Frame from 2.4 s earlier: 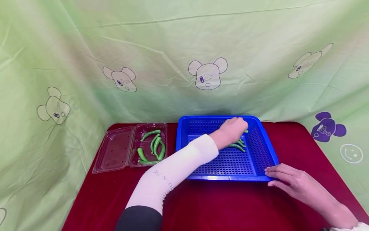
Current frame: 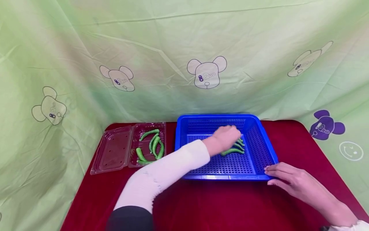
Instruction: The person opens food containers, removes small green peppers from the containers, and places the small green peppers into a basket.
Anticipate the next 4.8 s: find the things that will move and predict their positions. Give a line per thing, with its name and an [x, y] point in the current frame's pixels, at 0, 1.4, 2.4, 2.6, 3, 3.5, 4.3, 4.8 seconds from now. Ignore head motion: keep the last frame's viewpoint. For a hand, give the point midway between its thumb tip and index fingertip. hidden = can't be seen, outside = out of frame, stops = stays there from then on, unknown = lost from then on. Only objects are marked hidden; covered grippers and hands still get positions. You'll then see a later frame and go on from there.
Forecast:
small green pepper: [161, 150] [160, 149] [173, 120] [190, 119] [216, 121] [239, 144] [237, 157] [236, 157]
left hand: [236, 141] [164, 150] [175, 125] [193, 121] [217, 123] [242, 146] [244, 159] [242, 157]

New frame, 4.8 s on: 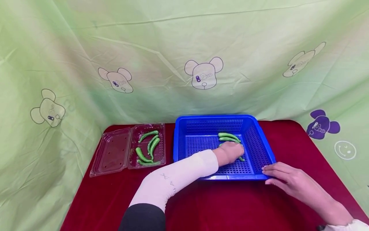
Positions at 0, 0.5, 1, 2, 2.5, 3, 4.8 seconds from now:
small green pepper: [148, 134] [148, 134] [148, 134] [148, 134] [149, 134] [152, 127] [211, 135]
left hand: [241, 157] [203, 123] [142, 127] [154, 134] [153, 133] [154, 130] [218, 134]

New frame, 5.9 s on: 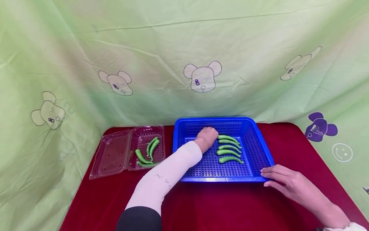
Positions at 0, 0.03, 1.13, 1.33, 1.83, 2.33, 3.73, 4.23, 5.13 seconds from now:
small green pepper: [149, 146] [149, 146] [149, 146] [149, 146] [149, 145] [157, 119] [211, 137] [209, 143] [206, 144]
left hand: [217, 138] [216, 138] [150, 138] [151, 143] [153, 145] [158, 124] [219, 138] [217, 144] [191, 126]

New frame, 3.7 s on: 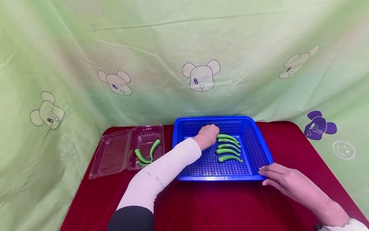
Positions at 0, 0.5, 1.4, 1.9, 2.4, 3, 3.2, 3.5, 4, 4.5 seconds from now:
small green pepper: [210, 136] [208, 142] stops
small green pepper: [153, 148] [153, 148] [153, 148] [153, 148] [153, 148] [155, 129] [160, 121] [178, 118] [208, 136] [208, 146]
left hand: [218, 137] [217, 143] [190, 125] [158, 141] [159, 147] [161, 128] [166, 119] [183, 116] [214, 134] [217, 143]

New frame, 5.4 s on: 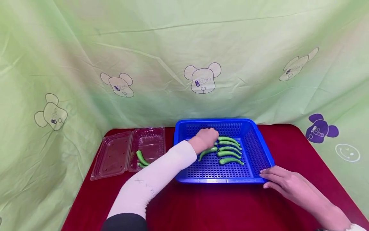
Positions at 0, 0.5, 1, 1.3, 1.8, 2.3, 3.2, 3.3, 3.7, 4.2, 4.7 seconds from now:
small green pepper: [141, 158] [141, 158] [141, 158] [142, 160] [143, 156] [147, 143] [208, 130] [212, 134] [214, 144] [215, 151] [209, 155]
left hand: [216, 142] [167, 133] [147, 150] [150, 153] [152, 151] [156, 139] [214, 131] [217, 135] [221, 144] [225, 151] [220, 156]

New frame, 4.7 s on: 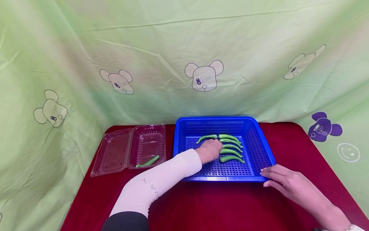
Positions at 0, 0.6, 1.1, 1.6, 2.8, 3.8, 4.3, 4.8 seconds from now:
small green pepper: [149, 163] [149, 163] [149, 163] [149, 163] [152, 148] [206, 144] [210, 155] [211, 160]
left hand: [220, 154] [219, 152] [201, 134] [157, 151] [158, 146] [212, 142] [220, 154] [221, 161]

